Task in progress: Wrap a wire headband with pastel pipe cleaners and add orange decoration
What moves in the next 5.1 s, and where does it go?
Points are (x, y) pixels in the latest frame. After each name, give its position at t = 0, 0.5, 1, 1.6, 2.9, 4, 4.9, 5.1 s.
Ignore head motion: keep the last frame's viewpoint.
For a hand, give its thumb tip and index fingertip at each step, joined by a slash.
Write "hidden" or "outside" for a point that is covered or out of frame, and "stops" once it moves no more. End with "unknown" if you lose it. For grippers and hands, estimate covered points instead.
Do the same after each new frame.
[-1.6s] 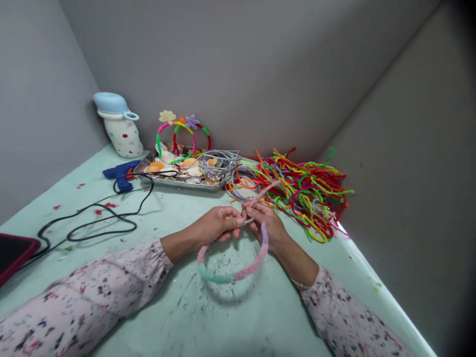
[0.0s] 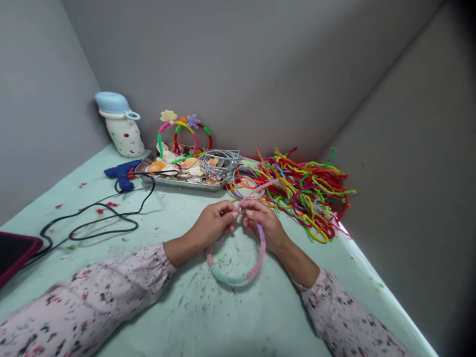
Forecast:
light pink pipe cleaner: (258, 189) (260, 196) (261, 202) stops
right hand: (247, 212)/(243, 206) (242, 212)/(241, 212) (240, 213)/(239, 211) (237, 215)/(238, 211) (239, 216)/(240, 209) (239, 215)/(241, 214) stops

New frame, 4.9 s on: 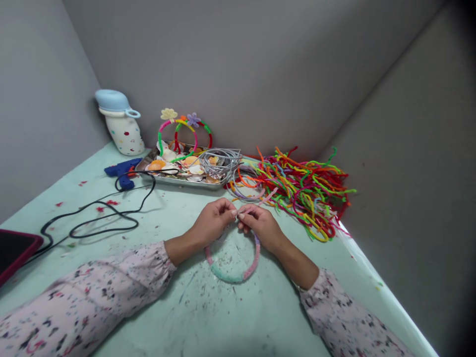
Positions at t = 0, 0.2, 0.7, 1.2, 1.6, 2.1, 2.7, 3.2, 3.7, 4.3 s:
pastel-wrapped wire headband: (232, 280) (232, 280) (232, 280) (235, 277) (235, 276) (235, 288) (234, 294) (238, 291) stops
light pink pipe cleaner: (258, 203) (258, 203) (257, 202) (256, 198) (255, 197) (256, 199) (256, 198) (253, 195) stops
left hand: (240, 211)/(235, 215) (241, 212)/(235, 216) (240, 214)/(235, 217) (241, 212)/(235, 214) (242, 214)/(237, 218) (246, 218)/(241, 222) (248, 223)/(243, 226) (247, 221)/(242, 221) (245, 220)/(243, 224) (244, 218)/(241, 221)
right hand: (239, 215)/(239, 215) (239, 215)/(239, 215) (239, 215)/(238, 216) (244, 210)/(242, 207) (244, 207)/(243, 208) (243, 208)/(243, 209) (244, 210)/(244, 213) (250, 203)/(243, 205) (248, 207)/(243, 205) (246, 209)/(244, 211)

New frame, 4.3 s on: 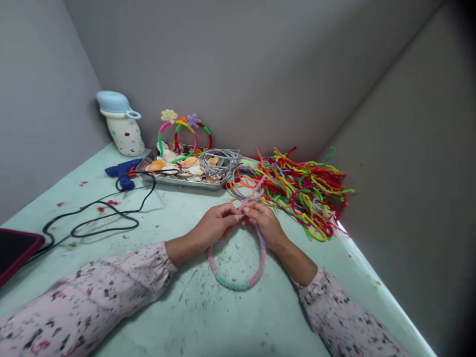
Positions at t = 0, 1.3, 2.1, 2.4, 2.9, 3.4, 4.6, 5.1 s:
pastel-wrapped wire headband: (236, 287) (233, 283) (231, 285) (231, 284) (233, 282) (232, 280) stops
light pink pipe cleaner: (251, 196) (255, 196) (255, 200) (255, 203) (254, 209) (255, 207) (255, 212) (256, 208)
right hand: (245, 208)/(243, 211) (242, 210)/(240, 213) (239, 214)/(238, 211) (240, 214)/(240, 213) (240, 216)/(239, 213) (239, 212)/(239, 212) (240, 218)/(240, 219) (242, 211)/(240, 215)

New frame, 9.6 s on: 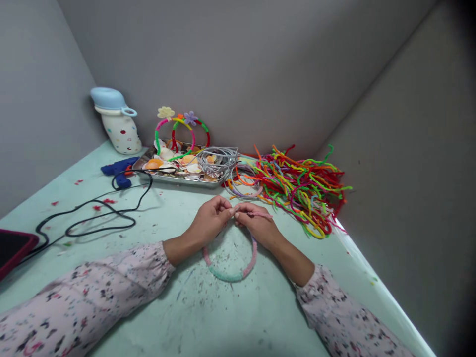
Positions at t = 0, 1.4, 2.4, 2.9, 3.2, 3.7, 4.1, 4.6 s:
pastel-wrapped wire headband: (229, 278) (232, 278) (231, 290) (233, 291) (233, 289) (233, 285) (231, 279) (231, 277)
light pink pipe cleaner: (253, 213) (253, 201) (254, 203) (253, 205) (253, 205) (251, 200) stops
left hand: (236, 210)/(231, 211) (240, 214)/(239, 217) (240, 220)/(238, 224) (239, 220)/(235, 224) (238, 221)/(237, 225) (239, 220)/(237, 225) (237, 214)/(237, 217) (237, 213)/(237, 216)
right hand: (237, 215)/(232, 213) (239, 208)/(238, 202) (240, 206)/(239, 203) (239, 210)/(238, 205) (239, 210)/(238, 206) (241, 207)/(240, 198) (240, 214)/(236, 205) (237, 215)/(234, 209)

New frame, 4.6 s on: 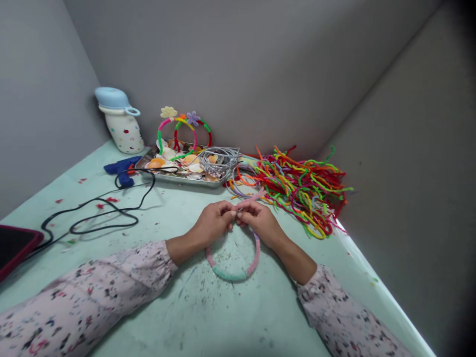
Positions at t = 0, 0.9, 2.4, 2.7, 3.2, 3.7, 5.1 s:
light pink pipe cleaner: (250, 199) (251, 198) (242, 193) (242, 193) (242, 195) (254, 207) (259, 209)

